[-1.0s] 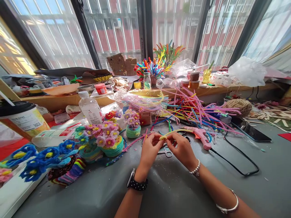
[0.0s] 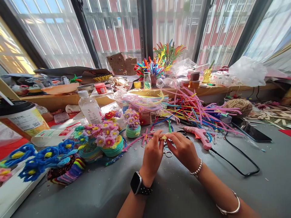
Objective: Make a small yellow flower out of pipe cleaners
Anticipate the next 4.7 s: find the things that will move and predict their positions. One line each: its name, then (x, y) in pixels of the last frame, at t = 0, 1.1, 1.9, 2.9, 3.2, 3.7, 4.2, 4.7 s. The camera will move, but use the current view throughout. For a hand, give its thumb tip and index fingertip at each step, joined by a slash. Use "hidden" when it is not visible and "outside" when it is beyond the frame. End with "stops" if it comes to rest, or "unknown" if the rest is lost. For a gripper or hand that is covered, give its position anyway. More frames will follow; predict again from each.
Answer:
left hand: (163, 140)/(164, 131) (164, 139)/(166, 136) (161, 137)/(160, 133) (164, 140)/(165, 135) (164, 139)/(164, 135) (166, 141)/(165, 141) (171, 143)/(169, 142) (169, 144)/(171, 144)
right hand: (168, 140)/(166, 139) (170, 139)/(168, 136) (169, 139)/(165, 134) (165, 142)/(166, 151) (166, 141)/(167, 141) (168, 140)/(167, 140) (169, 138)/(170, 142) (169, 139)/(170, 143)

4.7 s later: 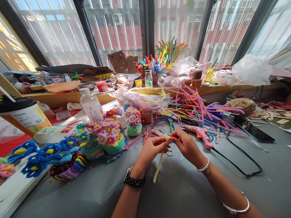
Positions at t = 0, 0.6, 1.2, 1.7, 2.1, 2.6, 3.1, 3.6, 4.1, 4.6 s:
pale yellow pipe cleaner flower: (167, 138) (167, 143) (167, 141) (169, 140) (169, 139) (163, 136) (160, 137) (156, 138) (148, 138) (141, 133)
left hand: (171, 143)/(173, 142) (172, 149)/(172, 160) (173, 145)/(173, 153) (173, 144)/(173, 151) (172, 144)/(174, 146) (166, 139)/(167, 141) (167, 141)/(168, 138) (164, 141)/(164, 142) (157, 134)/(155, 145) (150, 127)/(153, 141)
right hand: (170, 138)/(171, 141) (167, 142)/(172, 148) (168, 143)/(171, 147) (169, 143)/(172, 146) (171, 145)/(171, 139) (170, 142)/(169, 136) (165, 145)/(166, 150) (166, 150)/(169, 156) (160, 154)/(165, 163) (159, 151)/(162, 160)

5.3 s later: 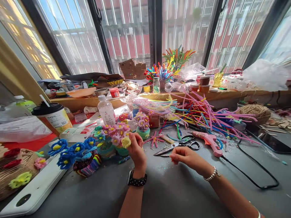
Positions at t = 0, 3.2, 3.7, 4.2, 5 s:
pale yellow pipe cleaner flower: (126, 142) (145, 136) stops
left hand: (132, 133)/(141, 141) (152, 132)/(156, 140) stops

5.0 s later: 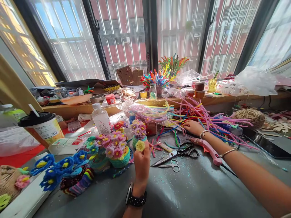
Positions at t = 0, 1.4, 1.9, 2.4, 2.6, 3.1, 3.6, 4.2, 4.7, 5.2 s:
pale yellow pipe cleaner flower: (140, 146) (135, 146) (135, 145) (135, 144) (138, 142) (160, 147) (165, 149) (149, 144) (158, 143) (158, 145)
bright yellow pipe cleaner: hidden hidden (175, 122) (186, 100) (194, 103) (163, 160) (177, 140) (151, 136) (143, 167) (150, 183)
left hand: (148, 141)/(152, 149) (141, 145)/(142, 144) unknown
right hand: (185, 126)/(183, 127) (172, 126)/(170, 126) (173, 122)/(171, 122) (192, 90)/(191, 89) (204, 92)/(201, 90) (171, 143)/(171, 143) (190, 135)/(190, 135) (169, 153)/(168, 157) (173, 157)/(175, 160) (176, 157)/(171, 157)

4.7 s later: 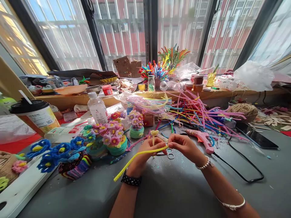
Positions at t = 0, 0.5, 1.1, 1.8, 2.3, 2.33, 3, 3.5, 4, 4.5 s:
pale yellow pipe cleaner flower: (154, 133) (154, 134) (156, 133) (158, 135) (158, 135) (158, 135) (158, 134) (159, 136) (162, 137) (153, 131)
bright yellow pipe cleaner: (139, 154) (145, 168) (158, 169) (154, 164) (153, 164) (154, 164) (162, 169) (156, 174) (167, 175) (157, 159)
left hand: (165, 143)/(165, 149) (167, 147)/(165, 151) (167, 144)/(166, 149) (170, 149)/(165, 154) (169, 149)/(166, 154) (169, 148)/(166, 154) (169, 146)/(166, 152) (169, 149)/(167, 154) (172, 150)/(166, 156) (164, 140)/(163, 145)
right hand: (168, 145)/(170, 147) (171, 145)/(166, 145) (170, 141)/(167, 141) (171, 142)/(171, 149) (171, 144)/(168, 148) (171, 145)/(168, 148) (169, 137)/(170, 141) (168, 141)/(171, 148) stops

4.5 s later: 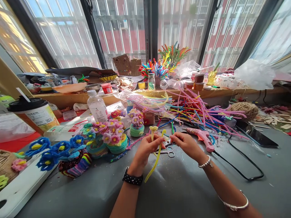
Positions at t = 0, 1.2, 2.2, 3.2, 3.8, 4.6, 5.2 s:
pale yellow pipe cleaner flower: (153, 129) (147, 127) (158, 132) (148, 127) (150, 128) (153, 128) (154, 130)
bright yellow pipe cleaner: (158, 157) (152, 151) (156, 157) (151, 151) (152, 153) (153, 157) (152, 159)
small silver scissors: (167, 152) (175, 145) (177, 132) (171, 144) (172, 144) (171, 144) (169, 143)
left hand: (165, 139)/(163, 143) (158, 133)/(160, 137) (168, 142)/(168, 149) (160, 135)/(161, 139) (162, 138)/(162, 143) (163, 137)/(164, 141) (165, 140)/(163, 145)
right hand: (170, 138)/(172, 144) (176, 148)/(179, 150) (171, 136)/(174, 143) (168, 149)/(174, 157) (167, 152)/(180, 155) (166, 148)/(179, 154) (168, 149)/(180, 157)

